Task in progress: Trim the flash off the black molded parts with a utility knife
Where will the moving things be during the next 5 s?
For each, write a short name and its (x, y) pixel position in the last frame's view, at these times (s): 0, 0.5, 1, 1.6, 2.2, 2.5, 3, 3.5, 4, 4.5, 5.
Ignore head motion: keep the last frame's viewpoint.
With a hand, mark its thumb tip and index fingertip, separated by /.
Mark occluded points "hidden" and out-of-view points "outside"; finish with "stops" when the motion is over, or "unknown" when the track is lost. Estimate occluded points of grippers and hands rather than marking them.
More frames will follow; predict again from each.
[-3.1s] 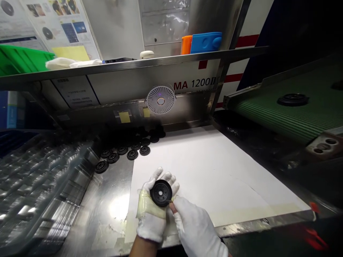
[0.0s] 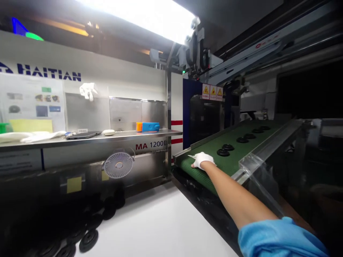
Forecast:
utility knife: (193, 157) (160, 219) outside outside outside outside outside outside outside outside outside
black molded disc: hidden (165, 238) outside outside outside outside outside outside outside outside outside
right hand: (193, 159)/(196, 158) (170, 215)/(173, 217) outside outside outside outside outside outside outside outside outside

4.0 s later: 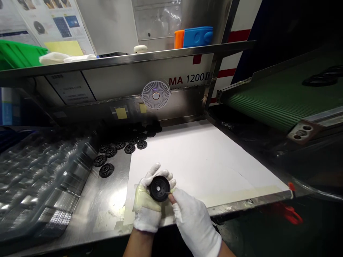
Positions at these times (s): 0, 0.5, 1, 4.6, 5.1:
utility knife: (170, 193) (171, 194) (172, 193) (210, 192) hidden
black molded disc: (160, 188) (159, 191) (162, 191) (173, 211) (175, 212)
left hand: (156, 174)/(157, 167) (155, 176)/(157, 169) (157, 175)/(159, 169) (168, 186)/(184, 216) (167, 187)/(180, 208)
right hand: (174, 197)/(172, 204) (175, 198)/(171, 204) (178, 198)/(174, 203) (183, 196)/(188, 216) unknown

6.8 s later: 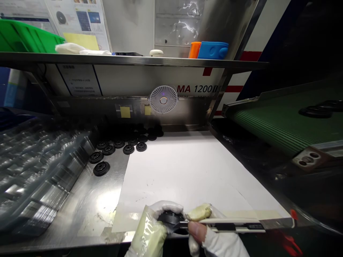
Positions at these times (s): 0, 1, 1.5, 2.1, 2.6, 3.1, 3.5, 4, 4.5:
utility knife: (222, 226) outside (316, 100) (203, 214) (174, 211) (158, 198) (154, 211) (144, 226) (139, 249)
black molded disc: (171, 221) hidden hidden (113, 159) stops
black molded disc: (333, 106) (333, 106) (332, 103) (192, 227) (151, 204) (147, 189) (144, 200) (129, 214) (128, 224)
right hand: (187, 223)/(187, 224) (287, 162)/(267, 162) (312, 99)/(318, 97) (205, 220)/(206, 231) (181, 213)/(181, 226) (161, 202)/(161, 212) (156, 215)/(156, 225) (147, 232)/(143, 236) (143, 252)/(138, 256)

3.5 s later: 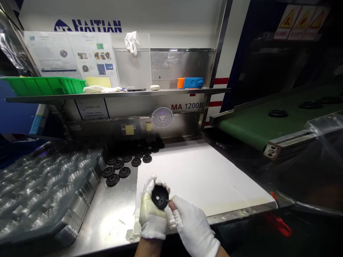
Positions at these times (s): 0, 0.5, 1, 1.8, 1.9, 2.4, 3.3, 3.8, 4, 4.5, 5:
utility knife: (170, 201) (165, 208) (165, 221) (161, 186) (159, 183) (161, 182) (162, 181) (160, 184) (162, 184) (163, 186) (163, 187)
black molded disc: (160, 197) (152, 206) (154, 212) (152, 183) (149, 182) (152, 183) (152, 182) (152, 184) stops
left hand: (155, 180)/(154, 179) (150, 189)/(151, 183) (150, 198)/(151, 184) (148, 168)/(148, 168) (145, 168)/(143, 168) (147, 170)/(145, 167) (147, 169)/(145, 167) (150, 171)/(149, 166) stops
right hand: (172, 202)/(173, 212) (169, 210)/(165, 216) (168, 220)/(165, 227) (164, 187)/(163, 194) (161, 186)/(161, 194) (162, 185)/(162, 193) (165, 183)/(164, 191) (163, 185)/(161, 191) (164, 187)/(163, 193) (165, 188)/(163, 194) (164, 189)/(163, 196)

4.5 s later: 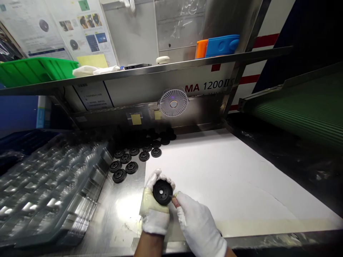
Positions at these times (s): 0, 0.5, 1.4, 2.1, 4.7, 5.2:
utility knife: (174, 196) (173, 198) (179, 204) (199, 190) hidden (179, 194)
black molded disc: (162, 192) (162, 193) (162, 193) (174, 201) hidden (127, 177)
black molded disc: outside outside outside outside (184, 186) (167, 195)
left hand: (158, 175)/(158, 172) (158, 176)/(157, 171) (159, 174)/(159, 175) (176, 202)/(175, 170) unknown
right hand: (176, 201)/(174, 207) (175, 202)/(174, 210) (179, 205)/(184, 218) (204, 192)/(199, 193) (204, 188)/(204, 187) (181, 196)/(185, 207)

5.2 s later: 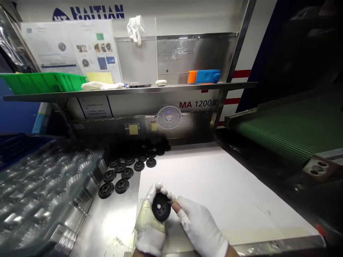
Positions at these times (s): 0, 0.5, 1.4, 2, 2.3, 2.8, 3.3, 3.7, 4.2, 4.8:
utility knife: (173, 201) (172, 210) (170, 212) (171, 208) (169, 214) (169, 214) (172, 212) (168, 215) (167, 219) (186, 224)
left hand: (159, 187)/(160, 187) (160, 187)/(158, 181) (158, 188)/(155, 186) (156, 186)/(155, 185) (157, 189)/(156, 180) (157, 189)/(157, 180) (158, 193)/(160, 183) (157, 188)/(156, 185) stops
right hand: (175, 203)/(178, 215) (174, 210)/(173, 220) (174, 214)/(173, 224) (173, 212)/(173, 222) (171, 215)/(170, 226) (172, 216)/(170, 225) (175, 216)/(173, 223) (172, 217)/(171, 228) (171, 220)/(169, 231) (176, 236)/(181, 231)

